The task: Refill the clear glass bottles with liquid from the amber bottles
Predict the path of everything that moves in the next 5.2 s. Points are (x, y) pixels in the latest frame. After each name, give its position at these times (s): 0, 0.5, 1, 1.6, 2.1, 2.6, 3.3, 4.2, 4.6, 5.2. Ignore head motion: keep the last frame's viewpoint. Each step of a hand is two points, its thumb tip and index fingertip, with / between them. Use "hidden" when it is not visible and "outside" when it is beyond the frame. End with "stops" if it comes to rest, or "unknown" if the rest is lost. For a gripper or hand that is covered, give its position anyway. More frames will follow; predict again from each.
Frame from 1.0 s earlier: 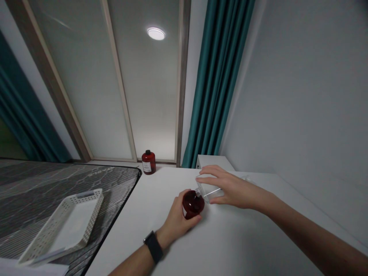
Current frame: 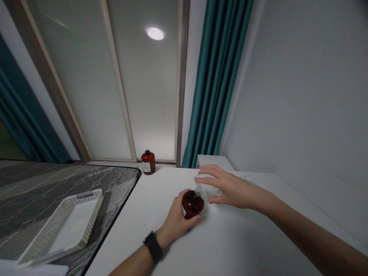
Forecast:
uncapped amber bottle: (193, 204) (193, 204) (193, 204) (190, 203) (191, 203) (191, 204) (192, 205) (192, 205) (193, 203) (197, 186)
square clear glass bottle: (209, 189) (209, 189) (211, 190) (212, 186) (211, 188) (209, 187) (196, 171) (183, 164) (181, 161) (188, 161)
left hand: (197, 216)/(190, 191) (197, 216)/(190, 191) (196, 215)/(190, 190) (196, 212)/(190, 190) (196, 213)/(189, 189) (197, 213)/(190, 189) (182, 173)/(182, 167) (181, 161)/(183, 158) (179, 159)/(180, 156) (184, 162)/(184, 154)
right hand: (209, 204)/(194, 183) (209, 203)/(194, 183) (208, 203)/(197, 180) (212, 186)/(215, 171) (209, 191)/(213, 180) (207, 188)/(213, 177) (194, 180)/(199, 163) (204, 181)/(196, 173) (196, 215)/(184, 185) (199, 181)/(195, 164)

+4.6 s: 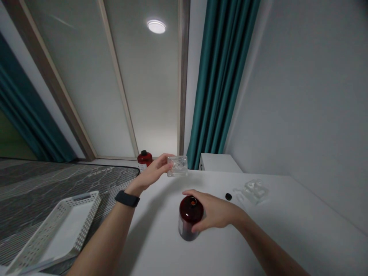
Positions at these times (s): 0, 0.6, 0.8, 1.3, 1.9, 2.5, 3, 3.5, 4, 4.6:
uncapped amber bottle: (190, 218) (196, 196) stops
square clear glass bottle: (177, 166) (186, 165) (190, 166) (196, 166) stops
left hand: (174, 164)/(177, 159) (181, 167)/(182, 156) (185, 167)/(186, 156) (193, 172)/(194, 156) (193, 176)/(193, 153) (194, 177)/(195, 155) stops
right hand: (194, 234)/(181, 194) (199, 190)/(195, 167) (201, 171)/(198, 159) (202, 175)/(203, 155) (204, 176)/(201, 158) (205, 176)/(202, 159) unknown

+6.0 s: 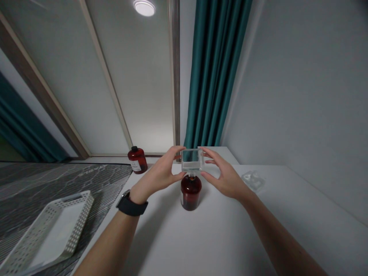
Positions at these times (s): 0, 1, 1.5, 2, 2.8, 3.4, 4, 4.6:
left hand: (186, 172)/(188, 149) (186, 173)/(188, 149) (185, 173)/(189, 151) (185, 173)/(190, 154) (184, 173)/(191, 157) (183, 173)/(192, 157) (187, 172)/(191, 148) (186, 170)/(188, 149)

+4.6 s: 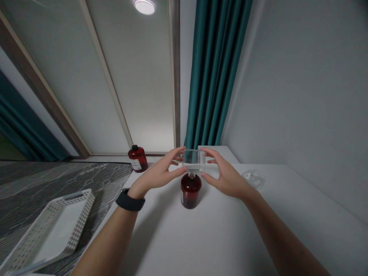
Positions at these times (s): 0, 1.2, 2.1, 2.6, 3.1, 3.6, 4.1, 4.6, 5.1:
left hand: (186, 169)/(187, 148) (188, 179)/(191, 151) (188, 175)/(190, 150) (187, 180)/(190, 153) (188, 178)/(193, 151) (187, 175)/(190, 149) (187, 175)/(189, 148) (188, 171)/(187, 152) (190, 172)/(187, 146)
right hand: (202, 174)/(199, 149) (203, 179)/(198, 157) (202, 176)/(198, 150) (203, 180)/(198, 159) (203, 179)/(200, 158) (202, 176)/(197, 151) (201, 175)/(198, 149) (198, 170)/(199, 148) (198, 168)/(202, 144)

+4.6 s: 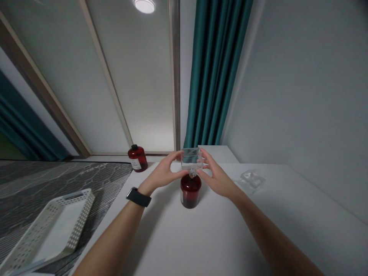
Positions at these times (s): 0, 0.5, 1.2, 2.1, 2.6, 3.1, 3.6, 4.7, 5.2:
uncapped amber bottle: (190, 190) (190, 190) (190, 190) (190, 190) (193, 179) stops
square clear glass bottle: (191, 160) (194, 159) (182, 152) (161, 184) (174, 200) (184, 210) (191, 215) stops
small white pump dispenser: hidden hidden hidden (236, 184) (236, 184) (236, 184) (236, 184) (234, 186) (219, 187)
left hand: (189, 171)/(187, 152) (191, 172)/(188, 146) (182, 163)/(176, 142) (159, 190)/(155, 173) (169, 210)/(170, 187) (179, 223)/(181, 197) (184, 226)/(189, 200) stops
right hand: (198, 170)/(199, 147) (199, 168)/(203, 144) (200, 163)/(203, 148) (192, 189)/(191, 158) (194, 176)/(198, 154) (209, 164)/(207, 153) (238, 184)/(230, 177) (234, 192)/(231, 186) (219, 190)/(219, 186)

